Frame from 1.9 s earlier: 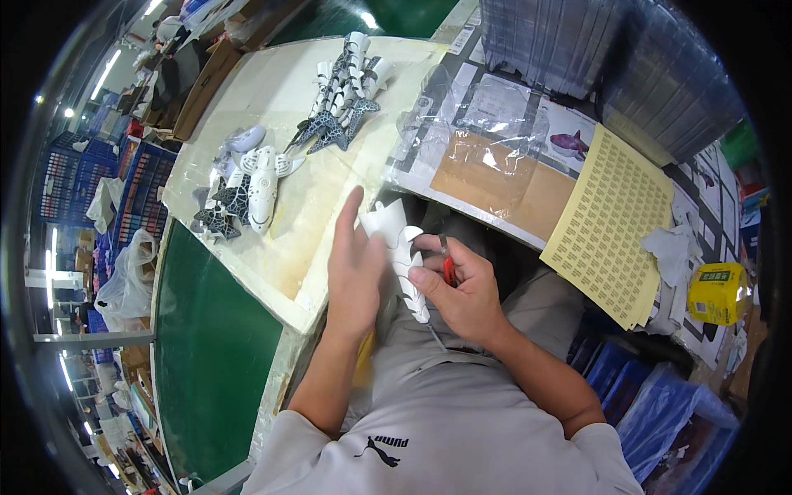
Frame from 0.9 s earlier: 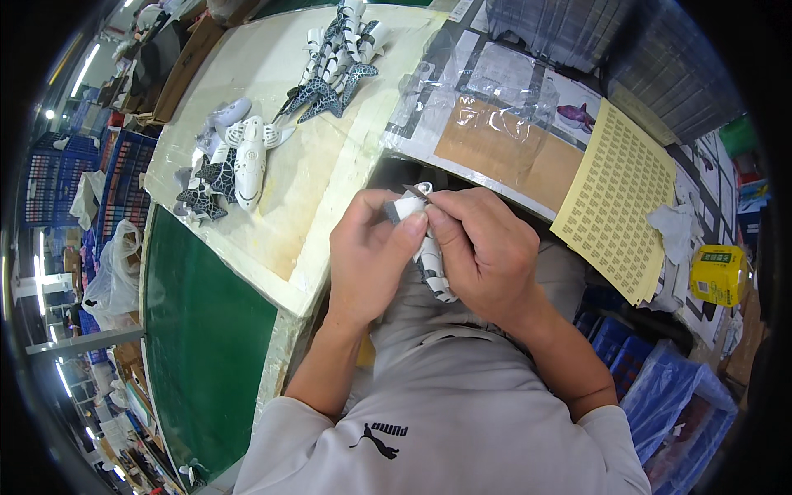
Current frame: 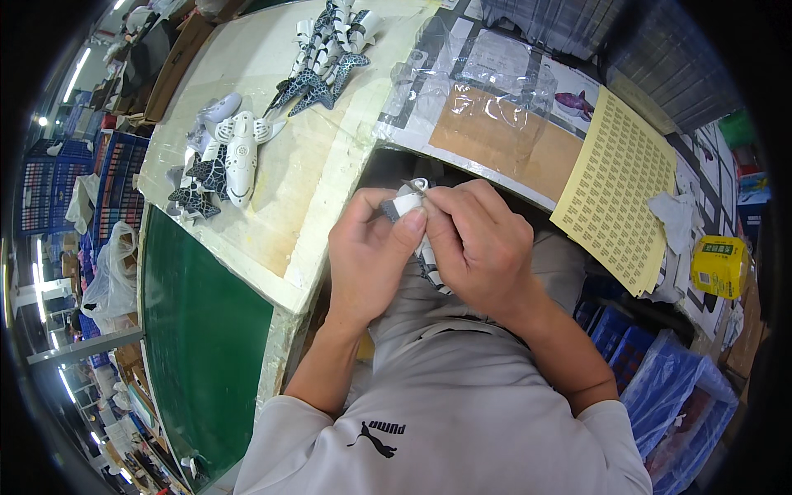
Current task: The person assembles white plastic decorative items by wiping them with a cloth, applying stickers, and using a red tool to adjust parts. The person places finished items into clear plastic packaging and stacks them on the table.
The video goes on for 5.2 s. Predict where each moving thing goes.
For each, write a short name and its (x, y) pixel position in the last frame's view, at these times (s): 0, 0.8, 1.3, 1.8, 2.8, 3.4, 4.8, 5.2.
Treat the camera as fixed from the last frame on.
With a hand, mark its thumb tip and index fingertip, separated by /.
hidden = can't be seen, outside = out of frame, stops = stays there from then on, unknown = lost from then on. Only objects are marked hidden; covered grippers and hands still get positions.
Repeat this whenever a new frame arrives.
segmented toy shark tail: (424, 250) (401, 250) (263, 85) (305, 56) (305, 56) (305, 56) hidden hidden
red utility knife: (417, 191) (444, 177) (449, 224) (451, 206) (556, 58) (568, 77) stops
toy shark body: (241, 155) (241, 155) (241, 155) (241, 155) hidden (243, 146) (485, 239) (544, 230)
white wiping cloth: (674, 219) (674, 219) (674, 219) (674, 219) (674, 219) (674, 219) (674, 219) (693, 215)
left hand: (417, 217)/(408, 200) (378, 208)/(374, 190) (267, 34)/(264, 34) (293, 55)/(275, 32) (289, 158)/(285, 137) (244, 171)/(222, 161) (488, 250)/(491, 207) (554, 263)/(548, 220)
right hand: (431, 210)/(433, 195) (456, 196)/(457, 185) (450, 227)/(449, 221) (456, 209)/(442, 195) (569, 69)/(568, 62) (558, 40)/(561, 43) (550, 292)/(559, 238) (677, 236)/(676, 227)

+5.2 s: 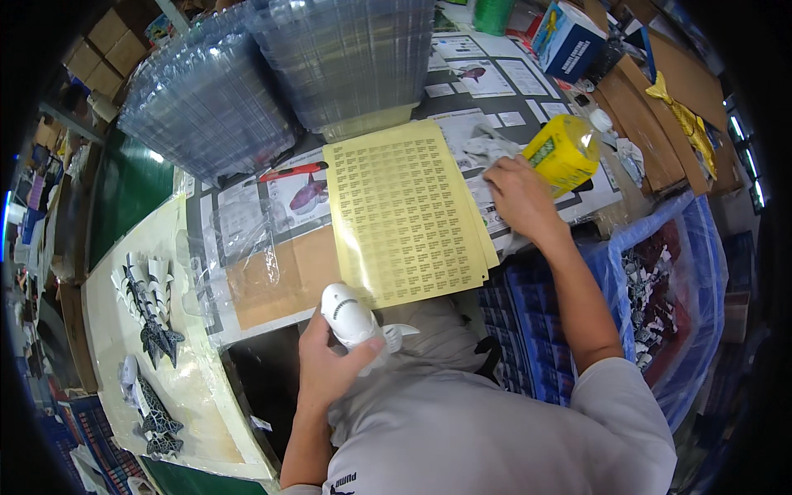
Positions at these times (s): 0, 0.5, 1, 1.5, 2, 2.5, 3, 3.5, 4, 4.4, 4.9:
toy shark body: (353, 322) (383, 337) (416, 338) (414, 337) (410, 336) (394, 329) (347, 319) (348, 332) (348, 336) (320, 344) (341, 374)
white wiping cloth: (493, 148) (499, 169) stops
toy shark body: outside outside outside outside outside outside outside outside outside outside (176, 479)
left hand: (378, 339)/(354, 308) (403, 358)/(370, 308) (414, 369)/(399, 327) (415, 367)/(399, 321) (412, 368)/(397, 319) (406, 358)/(384, 300) (372, 344)/(355, 306) (375, 356)/(354, 319) (375, 360)/(357, 323) (348, 366)/(293, 324) (168, 475)/(156, 488)
right hand: (492, 183)/(487, 175) (365, 153)/(369, 147) (362, 154)/(360, 147) (360, 152)/(361, 146) (359, 147)/(367, 145) (362, 134)/(367, 145) (335, 300)/(335, 299) (341, 315)/(343, 312) (327, 317)/(329, 294) (324, 348)/(311, 316) (335, 375)/(319, 353)

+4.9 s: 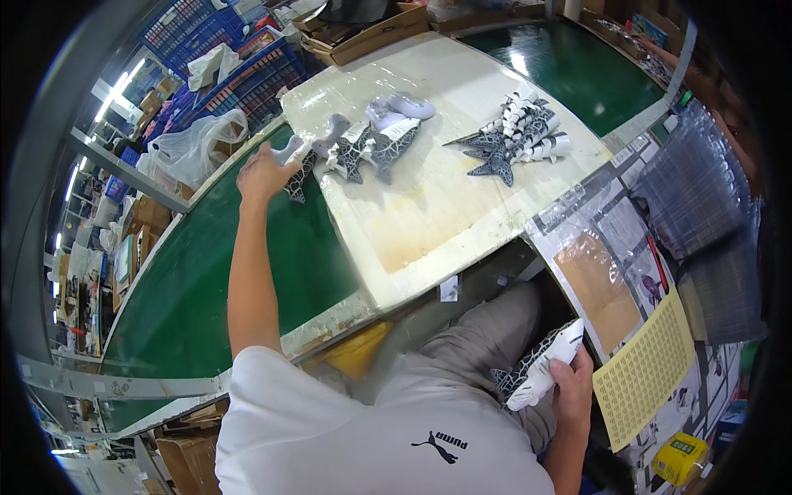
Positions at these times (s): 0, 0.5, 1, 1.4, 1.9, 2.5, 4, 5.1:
toy shark body: (542, 365) (523, 349) (508, 341) (519, 342) (542, 287) (458, 250) (580, 281) (534, 230)
toy shark body: (297, 174) (294, 158) (318, 125) (331, 121) (349, 115) stops
white remote controller: (286, 151) (295, 138) (305, 109) (344, 93) stops
segmented toy shark tail: (540, 150) (540, 150) (540, 150) (540, 150) (540, 150) (546, 139) (592, 324) (554, 152)
clear plastic tray: (596, 266) (596, 266) (596, 266) (596, 266) (596, 266) (596, 266) (596, 266) (613, 249)
left hand: (299, 163)/(267, 147) (286, 150)/(285, 144) (317, 129)/(315, 122) (336, 106)/(326, 101) (524, 328)/(534, 282) (445, 242)/(469, 241) (515, 249)/(551, 225) (513, 185)/(521, 191)
right hand: (553, 364)/(552, 339) (533, 351)/(533, 331) (517, 347)/(518, 325) (518, 350)/(528, 322) (544, 278)/(552, 261) (553, 132)/(559, 123) (573, 339)/(602, 307) (634, 275)/(651, 242)

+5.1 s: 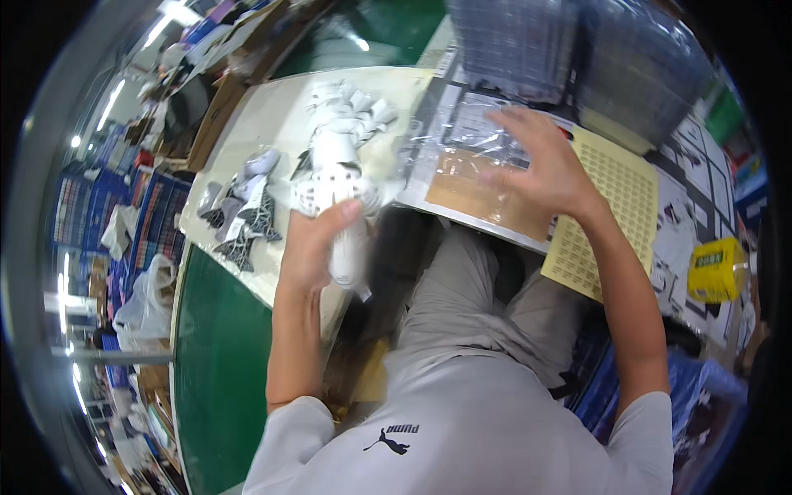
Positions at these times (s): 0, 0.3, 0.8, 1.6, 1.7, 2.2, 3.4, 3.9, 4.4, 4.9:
toy shark body: (339, 210) (330, 196) (408, 271) (559, 127) (525, 87) (480, 147) (511, 150) stops
segmented toy shark tail: (332, 130) (351, 90) (489, 218) (558, 193) hidden hidden (455, 152) stops
clear plastic tray: (483, 146) (484, 132) (490, 131) (490, 131) (477, 128) (490, 169) (492, 161) stops
clear plastic lid: hidden hidden hidden hidden hidden hidden (641, 14) (644, 25) (637, 38) (625, 55)
left hand: (310, 189)/(336, 180) (315, 168)/(338, 152) (432, 279)/(447, 210) (466, 161)/(456, 128) (448, 154)/(436, 123) (453, 185)/(447, 165) (550, 94)/(559, 69) (629, 59)/(646, 43) (616, 55)/(637, 48) outside
right hand: (504, 154)/(503, 112) (516, 155)/(504, 103) (498, 222)/(487, 204) (539, 181)/(540, 137) (524, 131)/(529, 85) (495, 145)/(497, 128) (642, 28)/(656, 39) (644, 22)/(649, 31) (666, 43)/(669, 41) unknown

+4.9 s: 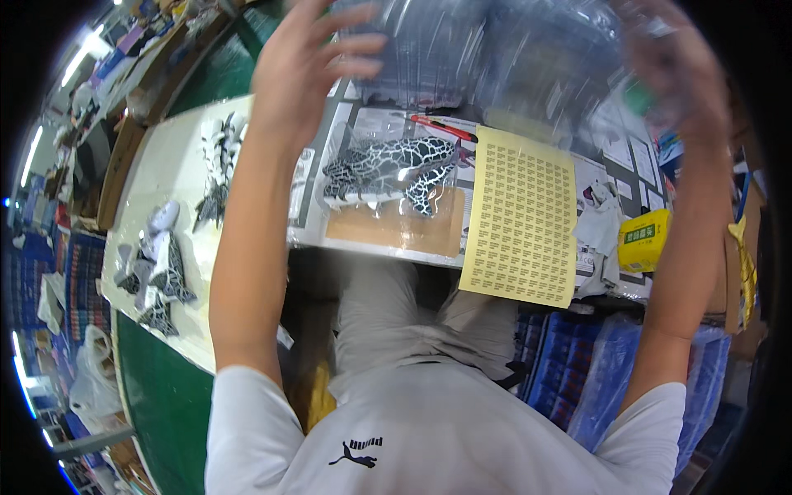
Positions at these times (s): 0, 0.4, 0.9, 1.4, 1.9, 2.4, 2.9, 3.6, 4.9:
clear plastic lid: (538, 49) (393, 149) (413, 154) stops
white remote controller: (165, 217) (165, 217) (170, 212) (175, 208) (253, 170) (425, 186) (444, 186) (453, 212) (487, 237)
left hand: outside (326, 111)/(322, 101) (176, 188)/(167, 180) (169, 222)/(172, 195) (211, 147)/(263, 139) (398, 148)/(460, 157) (406, 161)/(470, 159) (422, 198)/(471, 185) (483, 290)/(463, 233)
right hand: (595, 12)/outside (427, 92)/(428, 109) (494, 95)/(480, 98) (518, 155)/(508, 154) (400, 159)/(388, 153) (512, 136)/(477, 149) (487, 212)/(458, 225) (531, 225)/(510, 208) (529, 222)/(513, 181)

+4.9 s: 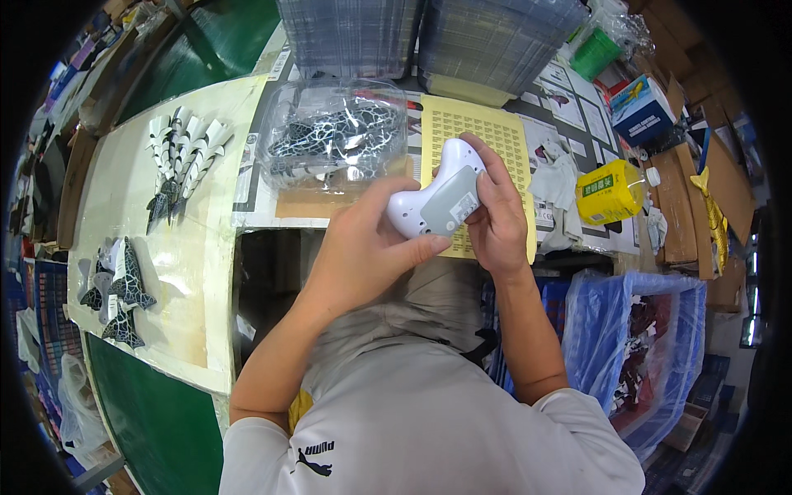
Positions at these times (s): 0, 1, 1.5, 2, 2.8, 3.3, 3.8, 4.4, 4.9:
toy shark body: (353, 132) (326, 144) (281, 129) (225, 108) (200, 32) (178, 37) stops
segmented toy shark tail: (292, 146) (286, 152) (245, 154) (210, 147) hidden hidden hidden hidden hidden
clear plastic tray: (334, 151) (325, 149) (279, 121) (225, 107) (200, 36) (179, 38) stops
clear plastic lid: (334, 134) (326, 134) (282, 111) (227, 99) (199, 27) (179, 31) stops
white remote controller: (439, 196) (376, 122) (334, 95) (269, 77) (204, 8) (195, 15) stops
clear plastic tray: hidden hidden hidden hidden outside outside outside (303, 158) (303, 158)
toy shark body: (129, 275) (129, 275) (129, 275) (129, 275) (129, 275) (129, 275) (129, 275) (144, 267) (110, 278)
segmented toy shark tail: (202, 158) (202, 158) (202, 158) (202, 158) (202, 158) (202, 158) (202, 158) (204, 160) (160, 129)
left hand: (441, 247)/(414, 193) (281, 114)/(254, 123) (243, 125)/(242, 101) (201, 122)/(193, 101) (183, 40)/(166, 69) (158, 67)/(151, 70) (107, 229)/(103, 226) (151, 244)/(138, 241) (121, 271)/(124, 258)
right hand: (480, 174)/(460, 138) (370, 103)/(388, 72) (344, 81)/(360, 51) (333, 35)/(339, 18) outside outside outside (238, 115)/(252, 102) (180, 90)/(189, 84)

